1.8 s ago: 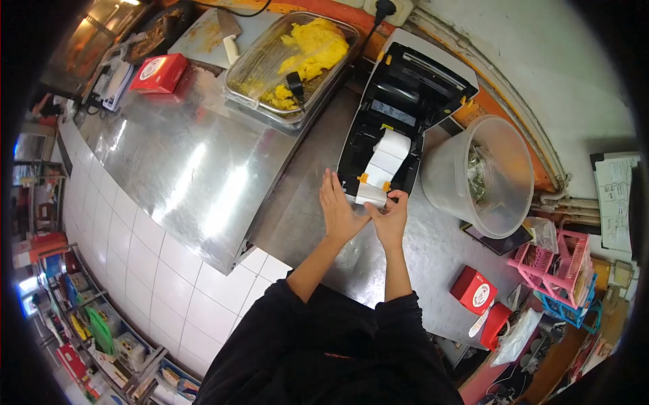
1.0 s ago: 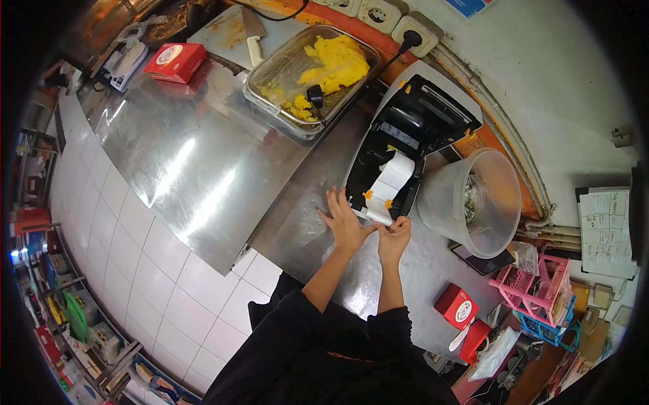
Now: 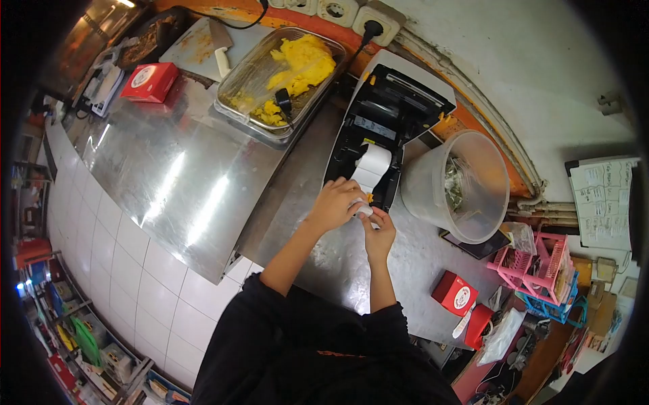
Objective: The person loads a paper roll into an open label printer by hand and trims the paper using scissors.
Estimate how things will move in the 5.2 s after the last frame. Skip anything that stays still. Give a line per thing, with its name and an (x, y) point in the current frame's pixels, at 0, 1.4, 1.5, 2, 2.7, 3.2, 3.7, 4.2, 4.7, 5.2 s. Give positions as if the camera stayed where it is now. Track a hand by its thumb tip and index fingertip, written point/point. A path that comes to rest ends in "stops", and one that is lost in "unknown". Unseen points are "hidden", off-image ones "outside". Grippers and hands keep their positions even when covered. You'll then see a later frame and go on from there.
left hand: (360, 202)/(360, 197) (378, 210)/(372, 207) (379, 209)/(373, 206) (379, 200)/(375, 195) (362, 219)/(358, 210) (341, 213)/(344, 209) (335, 218)/(340, 211) (334, 218)/(338, 211) (337, 214)/(341, 206) (348, 213)/(352, 205)
right hand: (361, 213)/(372, 210) (360, 218)/(365, 215) (356, 217)/(364, 213) (351, 224)/(356, 223) (347, 227)/(349, 226) (352, 221)/(357, 217) (350, 216)/(352, 217) (352, 218)/(356, 217) (374, 241)/(377, 241) (370, 204)/(368, 186)

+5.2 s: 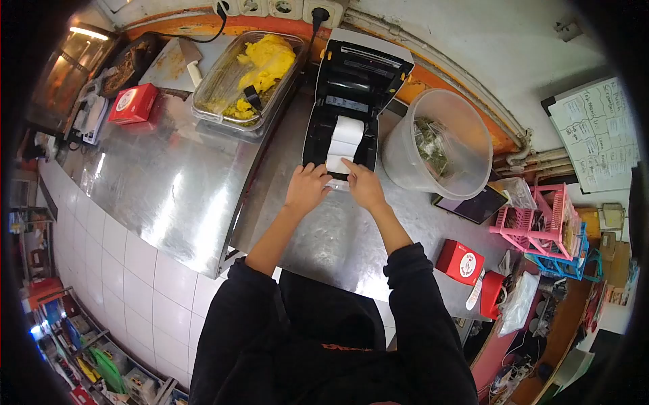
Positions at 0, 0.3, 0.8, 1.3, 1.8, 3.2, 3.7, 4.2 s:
black-handled scissors: hidden hidden hidden hidden (519, 289) (386, 218) (373, 207) (373, 207)
small white label scrap: hidden hidden hidden (378, 223) (388, 252) stops
left hand: (328, 189)/(330, 180) (341, 190)/(350, 182) (337, 193)/(345, 185) (343, 190)/(351, 182) (347, 195)/(355, 185) (333, 202)/(337, 193) stops
right hand: (349, 177)/(343, 160) (356, 178)/(345, 165) (357, 181)/(348, 161) (378, 217)/(389, 204) (470, 274)/(474, 271) (389, 240)/(388, 246) (383, 226)/(388, 230) (384, 221)/(390, 230)

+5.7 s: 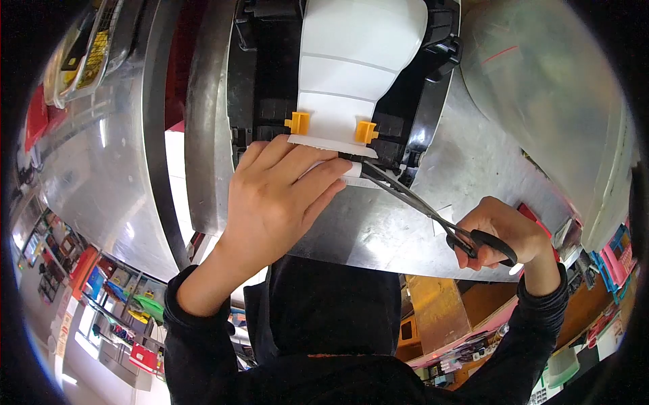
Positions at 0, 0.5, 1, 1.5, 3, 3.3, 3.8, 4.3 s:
left hand: (331, 185)/(339, 167) (331, 185)/(337, 168) (329, 188)/(311, 184) (339, 191)/(300, 168) (332, 191)/(279, 178) (339, 191)/(288, 177) stops
right hand: (463, 268)/(471, 266) (466, 269)/(471, 263) (454, 257)/(454, 235) (448, 267)/(468, 238) (438, 271)/(468, 245) (441, 270)/(471, 244) (455, 271)/(466, 248) (458, 270)/(471, 250)

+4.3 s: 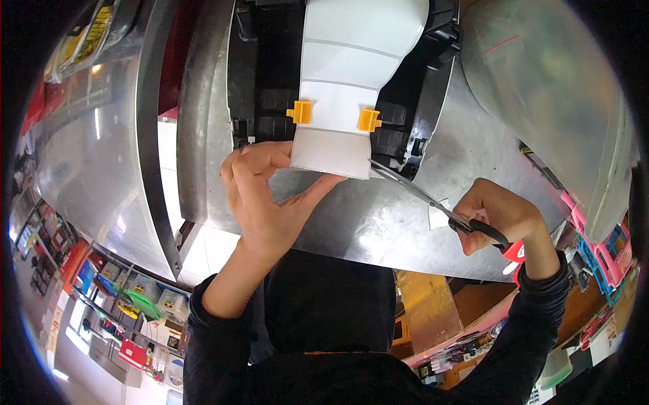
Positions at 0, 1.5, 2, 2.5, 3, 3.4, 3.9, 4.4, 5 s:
white label paper roll: (357, 45) (347, 38) (349, 42) (351, 42) (343, 43) (339, 42) (332, 41) (334, 38) (325, 38)
black-handled scissors: (440, 208) (416, 197) (437, 221) (486, 173) (493, 170) (493, 170) (493, 170) (493, 170) (484, 183)
left hand: (336, 176)/(284, 155) (335, 176)/(278, 134) (337, 177)/(304, 145) (362, 161)/(389, 138) (354, 169)/(364, 158) (354, 163)/(357, 158) (351, 162)/(354, 148) (349, 161)/(356, 152) (343, 157)/(347, 154)
right hand: (459, 261)/(471, 242) (431, 234)/(446, 226) (441, 271)/(451, 254) (477, 205)/(493, 196) (483, 197)/(502, 192) (484, 196)/(503, 190) (483, 197)/(502, 190) (484, 198)/(503, 190) (476, 206)/(488, 201)

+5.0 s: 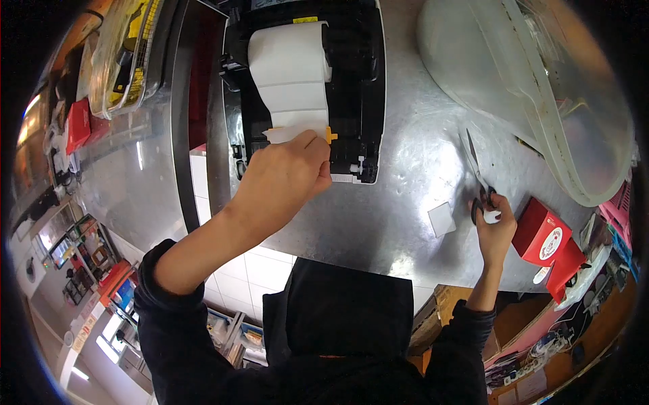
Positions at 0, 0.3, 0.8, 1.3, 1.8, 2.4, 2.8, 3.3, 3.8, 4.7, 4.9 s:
black and white label printer: (304, 59) (304, 59) (304, 59) (304, 59) (297, 76) (298, 76) (302, 85) (312, 92) stops
white label paper roll: (290, 80) (293, 80) (302, 80) (313, 83) (321, 116) (340, 121) stops
black-handled scissors: (480, 180) (450, 204) (345, 249) (354, 224) (362, 278) (360, 267) (358, 265) (354, 259) (374, 264) (361, 263) (363, 265)
left hand: (315, 166)/(314, 162) (294, 155)/(290, 148) (262, 179)/(262, 164) (278, 191)/(274, 164) (295, 228)/(315, 197) (365, 223)/(391, 184) (362, 234)/(380, 191) (350, 227)/(374, 199) (328, 217)/(374, 201) stops
right hand: (476, 205)/(489, 198) (441, 237)/(456, 223) (358, 296)/(360, 276) (348, 269)/(338, 241) (358, 319)/(338, 294) (356, 310)/(325, 286) (357, 309)/(318, 286) (347, 298)/(321, 277) (367, 306)/(343, 281) (366, 307)/(327, 288) (373, 308)/(330, 296)

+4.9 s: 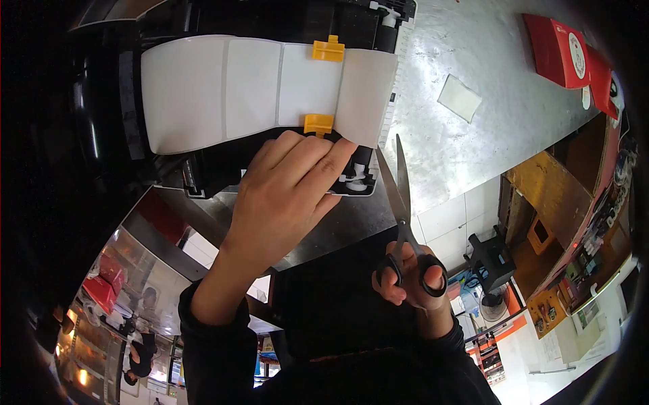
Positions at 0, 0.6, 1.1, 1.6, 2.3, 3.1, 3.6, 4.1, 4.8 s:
white label paper roll: (219, 91) (218, 91) (218, 91) (221, 96) (222, 105) (243, 111) (238, 105) (227, 102) (212, 99)
black-handled scissors: (404, 224) (385, 220) (379, 218) (387, 232) (424, 177) (398, 232) (412, 223) (391, 239) (390, 228)
left hand: (327, 194)/(349, 144) (328, 194)/(348, 144) (331, 191)/(346, 146) (329, 200)/(346, 151) (328, 211)/(349, 161) (366, 191)/(369, 189) (340, 151)/(349, 152) (373, 150)/(392, 109) (331, 156)/(347, 131)
right hand: (451, 270)/(393, 281) (399, 275)/(373, 256) (388, 274)/(371, 250) (404, 290)/(378, 271) (441, 242)/(390, 220) (391, 291)/(387, 262) (397, 269)/(399, 252) (425, 288)/(377, 284) (437, 271)/(380, 279)

